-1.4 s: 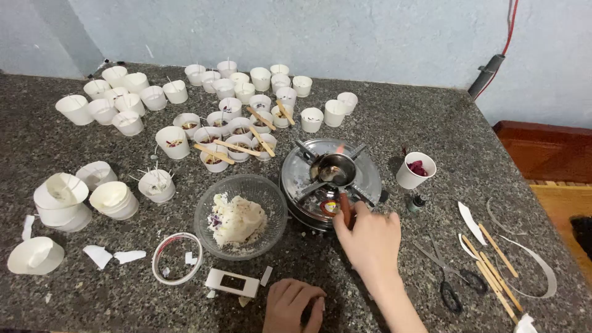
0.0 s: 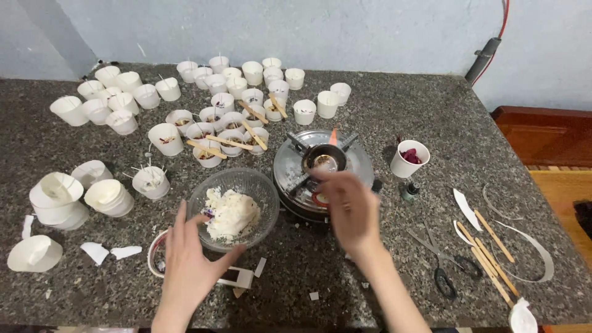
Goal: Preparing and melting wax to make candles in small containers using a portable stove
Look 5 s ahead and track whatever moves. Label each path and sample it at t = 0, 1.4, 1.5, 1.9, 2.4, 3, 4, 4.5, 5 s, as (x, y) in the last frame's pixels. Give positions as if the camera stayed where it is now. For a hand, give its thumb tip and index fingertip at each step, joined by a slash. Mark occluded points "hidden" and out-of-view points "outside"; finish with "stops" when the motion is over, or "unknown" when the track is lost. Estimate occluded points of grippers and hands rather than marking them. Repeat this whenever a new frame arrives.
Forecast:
metal spoon: (305, 181) (234, 217) (233, 217) (231, 219) (231, 214) (230, 212) (225, 216) (234, 220) (242, 225)
left hand: (248, 247)/(208, 215) (255, 250)/(221, 252) (255, 249)/(221, 251) (256, 246)/(220, 251) (257, 245)/(222, 254) (261, 247)/(222, 256) (259, 247)/(224, 254) (257, 245)/(226, 253) (258, 245)/(206, 239)
right hand: (326, 184)/(321, 175) (243, 221)/(232, 214) (242, 220)/(233, 214) (236, 223)/(232, 218) (234, 204)/(229, 209) (227, 191)/(231, 214) (226, 203)/(229, 218) (221, 210)/(224, 227) (255, 202)/(247, 211)

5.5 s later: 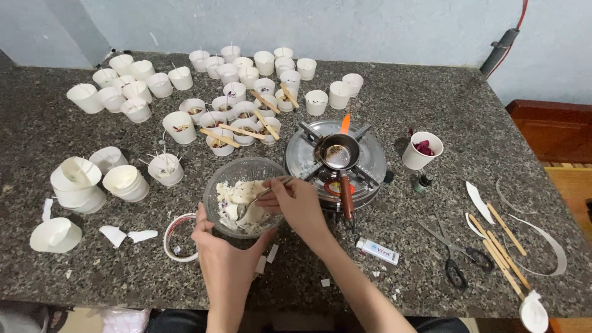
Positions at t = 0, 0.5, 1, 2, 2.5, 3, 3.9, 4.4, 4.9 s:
metal spoon: (254, 199) (353, 143) (360, 142) (258, 227) (266, 221) (262, 220) (358, 155) (363, 165) (363, 166)
left hand: (270, 232)/(217, 226) (272, 238)/(223, 222) (278, 251)/(246, 229) (248, 244)/(227, 219) (248, 248)/(228, 218) (243, 250)/(221, 216) (294, 261)/(296, 267) (370, 218)/(341, 217) (353, 200)/(333, 192)
right hand: (272, 181)/(260, 190) (382, 134)/(367, 131) (381, 139)/(368, 139) (268, 229)/(261, 225) (275, 217)/(262, 219) (282, 210)/(266, 216) (374, 155)/(361, 149) (378, 173)/(367, 166) (382, 170)/(369, 164)

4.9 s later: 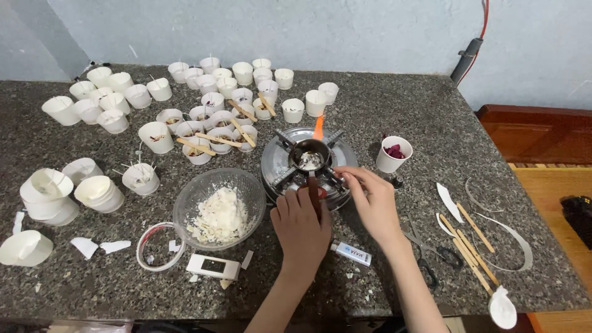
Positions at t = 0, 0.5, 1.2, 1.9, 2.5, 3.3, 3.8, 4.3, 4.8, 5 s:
metal spoon: (329, 169) (330, 164) (331, 155) (331, 161) (329, 165) (330, 163) (333, 153) (328, 164) (333, 158) (330, 163)
left hand: (324, 204)/(305, 196) (302, 185)/(289, 182) (295, 184)/(283, 183) stops
right hand: (347, 173)/(335, 168) (346, 169)/(336, 165) (351, 153)/(338, 157) (348, 164)/(338, 163) (348, 163)/(335, 169) (353, 158)/(341, 166) stops

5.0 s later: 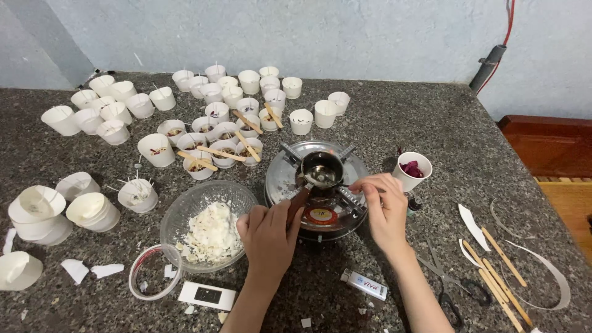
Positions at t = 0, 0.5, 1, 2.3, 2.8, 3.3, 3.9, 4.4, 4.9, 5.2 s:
metal spoon: (341, 185) (345, 178) (338, 185) (338, 186) (346, 180) (340, 186) (342, 179) (345, 179) (350, 173) (346, 181)
right hand: (366, 184)/(352, 191) (367, 181)/(354, 184) (359, 184)/(344, 187) (360, 184)/(345, 189) (368, 182)/(353, 185) (362, 186)/(347, 192) (367, 182)/(352, 184) (371, 176)/(356, 181) (379, 175)/(361, 179) (371, 176)/(354, 181)

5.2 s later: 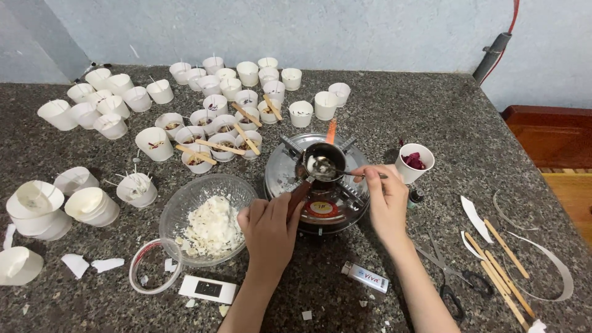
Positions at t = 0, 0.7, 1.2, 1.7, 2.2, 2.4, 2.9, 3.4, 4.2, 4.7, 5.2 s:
metal spoon: (346, 173) (348, 174) (349, 170) (353, 163) (351, 172) (349, 169) (354, 170) (345, 180) (336, 181) stops
right hand: (371, 168)/(354, 174) (377, 164)/(359, 172) (381, 159)/(364, 165) (392, 156)/(373, 164) (382, 160)/(367, 168) (371, 165)/(361, 170) (383, 172)/(366, 173) (371, 181)/(356, 185) (353, 181)/(345, 180) (363, 182)/(350, 184) (358, 180)/(346, 180)

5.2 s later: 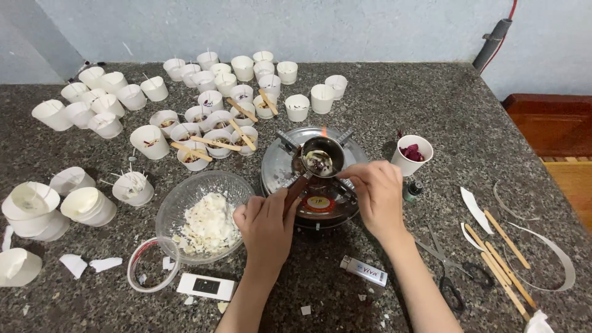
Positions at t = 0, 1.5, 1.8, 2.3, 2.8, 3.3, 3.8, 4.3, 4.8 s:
metal spoon: (333, 174) (328, 171) (333, 169) (333, 169) (330, 168) (332, 168) (336, 169) (338, 168) (344, 162)
right hand: (354, 174)/(342, 174) (348, 176)/(338, 173) (362, 169)/(343, 168) (360, 173)/(342, 171) (349, 174)/(337, 169) (353, 172)/(341, 169) (361, 169)/(344, 172) (367, 170)/(348, 172) (370, 167)/(353, 165)

